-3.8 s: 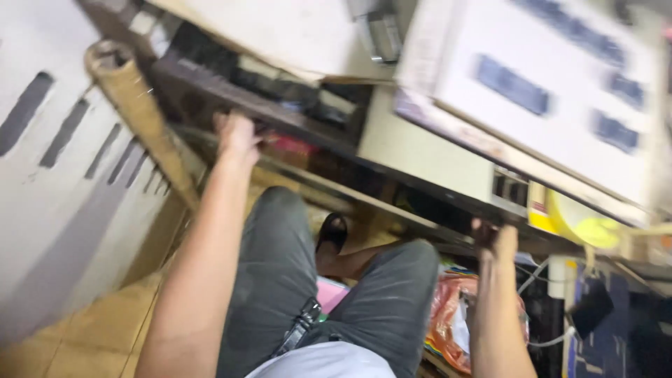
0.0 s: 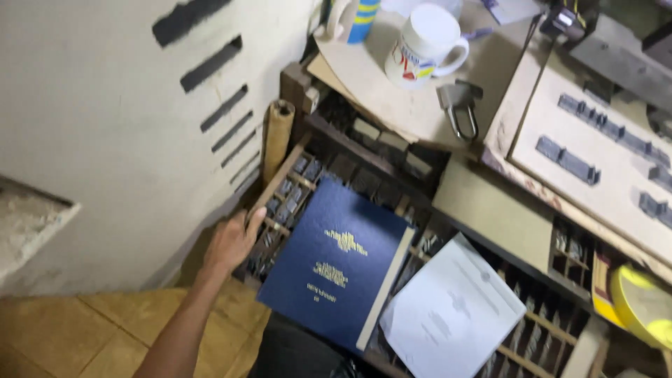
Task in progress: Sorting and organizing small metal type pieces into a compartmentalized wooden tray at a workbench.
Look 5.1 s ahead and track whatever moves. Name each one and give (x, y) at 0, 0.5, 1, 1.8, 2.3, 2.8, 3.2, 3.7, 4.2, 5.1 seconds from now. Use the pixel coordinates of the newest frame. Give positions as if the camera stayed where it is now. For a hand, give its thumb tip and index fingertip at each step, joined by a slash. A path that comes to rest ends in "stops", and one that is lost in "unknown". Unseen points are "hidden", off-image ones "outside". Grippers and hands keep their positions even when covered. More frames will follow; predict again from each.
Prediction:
wooden compartmented type drawer: (415, 281) (405, 268) stops
blue hardcover with gold lettering: (336, 262) (336, 262) (336, 262) (331, 269) (324, 285) stops
left hand: (262, 212)/(248, 223) (257, 218)/(244, 220) (260, 218)/(247, 218) (258, 227)/(242, 231) stops

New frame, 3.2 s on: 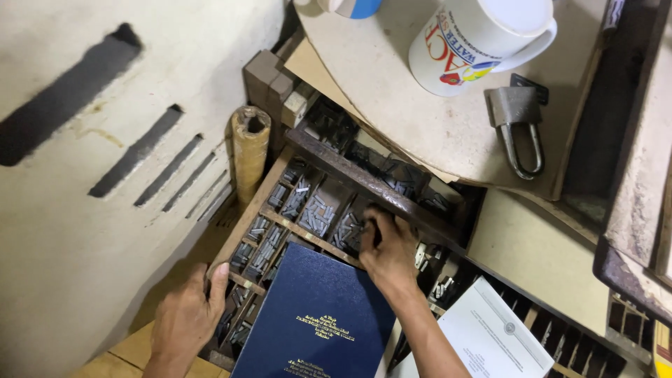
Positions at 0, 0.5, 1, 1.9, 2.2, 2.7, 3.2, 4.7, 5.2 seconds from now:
small metal type piece: hidden hidden hidden hidden hidden (331, 254) (338, 307) hidden hidden
left hand: (225, 273)/(201, 267) (224, 274)/(202, 265) (224, 274)/(206, 268) (226, 275)/(203, 266) (224, 273)/(204, 265) (232, 279)/(222, 263) (333, 319)/(334, 297) (252, 308)/(252, 295) (252, 307)/(252, 294)
right hand: (368, 229)/(362, 210) (361, 221)/(357, 214) (325, 212)/(329, 209) (344, 214)/(344, 189) (322, 215)/(329, 208) (337, 257)/(332, 254) (335, 307)/(331, 300) (344, 247)/(340, 230) (349, 232)/(344, 204)

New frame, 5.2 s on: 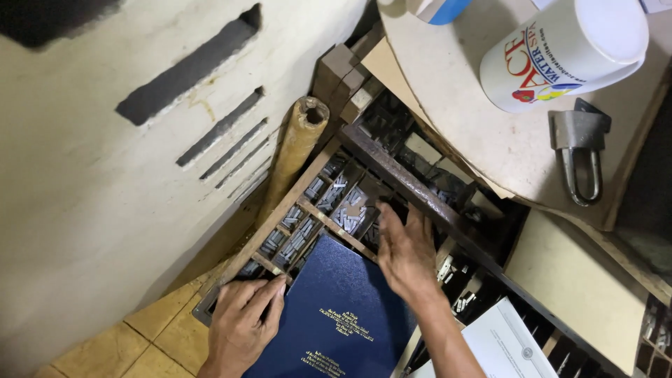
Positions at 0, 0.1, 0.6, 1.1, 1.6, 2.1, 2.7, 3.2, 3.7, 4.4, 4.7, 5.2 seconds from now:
small metal type piece: hidden hidden hidden hidden hidden (360, 255) (360, 269) hidden hidden hidden hidden hidden
small metal type piece: hidden hidden hidden hidden hidden hidden hidden hidden hidden (371, 257) (384, 266) hidden
left hand: (281, 291)/(282, 278) (281, 291)/(283, 279) (282, 290)/(284, 277) (281, 290)/(283, 276) (280, 291)/(282, 278) (332, 291)/(330, 273) (352, 279)/(357, 263) (335, 292)/(336, 268) (332, 287)/(337, 271) (365, 276)/(361, 247) (381, 282)/(382, 257) (337, 276)/(332, 253)
right hand: (383, 232)/(381, 204) (394, 232)/(381, 205) (400, 263)/(391, 204) (374, 227)/(374, 216) (364, 231)/(360, 226) (370, 259)/(382, 249) (368, 284)/(377, 265) (378, 233)/(378, 230) (366, 228)/(358, 219) (378, 262)/(376, 249) (381, 274)/(380, 257) (380, 234)/(381, 230)

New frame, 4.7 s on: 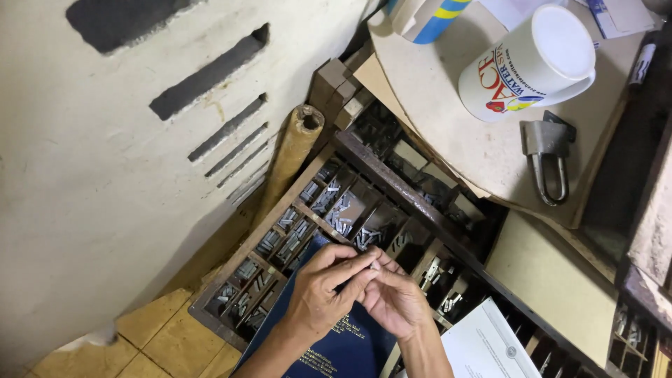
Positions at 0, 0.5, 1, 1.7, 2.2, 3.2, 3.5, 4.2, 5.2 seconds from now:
left hand: (371, 274)/(373, 250) (330, 271)/(326, 248) (267, 277)/(267, 260) stops
right hand: (372, 270)/(371, 253) (371, 232)/(371, 229) (342, 227)/(343, 207) (336, 210)/(331, 199) (322, 214)/(322, 222) (342, 204)/(342, 193) (322, 207)/(341, 194) (360, 200)/(346, 180) (341, 208)/(332, 203)

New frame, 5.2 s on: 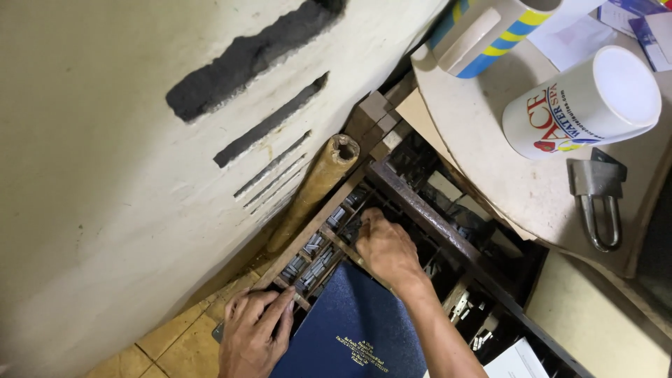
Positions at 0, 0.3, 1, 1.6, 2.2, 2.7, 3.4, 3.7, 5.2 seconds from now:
right hand: (367, 237)/(358, 230) (378, 230)/(366, 211) (383, 225)/(373, 220) (367, 216)/(368, 225) (371, 215)/(371, 230) (379, 254)/(375, 246) (386, 236)/(374, 222) (383, 232)/(376, 205) (350, 238)/(359, 227)

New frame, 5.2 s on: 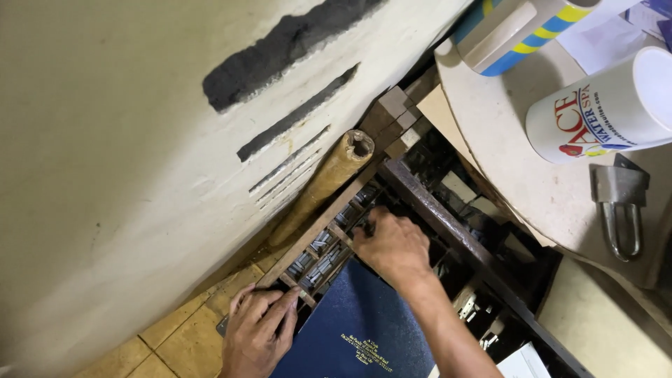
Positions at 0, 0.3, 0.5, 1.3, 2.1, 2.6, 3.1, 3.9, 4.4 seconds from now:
small metal type piece: hidden hidden hidden hidden hidden hidden (379, 308) (377, 330) (368, 320)
small metal type piece: hidden hidden hidden hidden (381, 238) (386, 299) (393, 317) (411, 323) (400, 316)
left hand: (291, 305)/(295, 288) (291, 306)/(295, 288) (292, 307)/(296, 290) (293, 306)/(298, 291) (340, 295)/(340, 268) (376, 309)/(379, 292) (372, 314)/(383, 307) (369, 329)/(383, 327) (361, 320)/(374, 318)
right hand: (356, 236)/(366, 225) (371, 231)/(366, 240) (371, 239)/(364, 249) (363, 234)/(366, 243) (381, 243)/(378, 256) (394, 296)/(388, 300) (394, 330)/(395, 317) (412, 335)/(415, 319) (403, 322)/(403, 316)

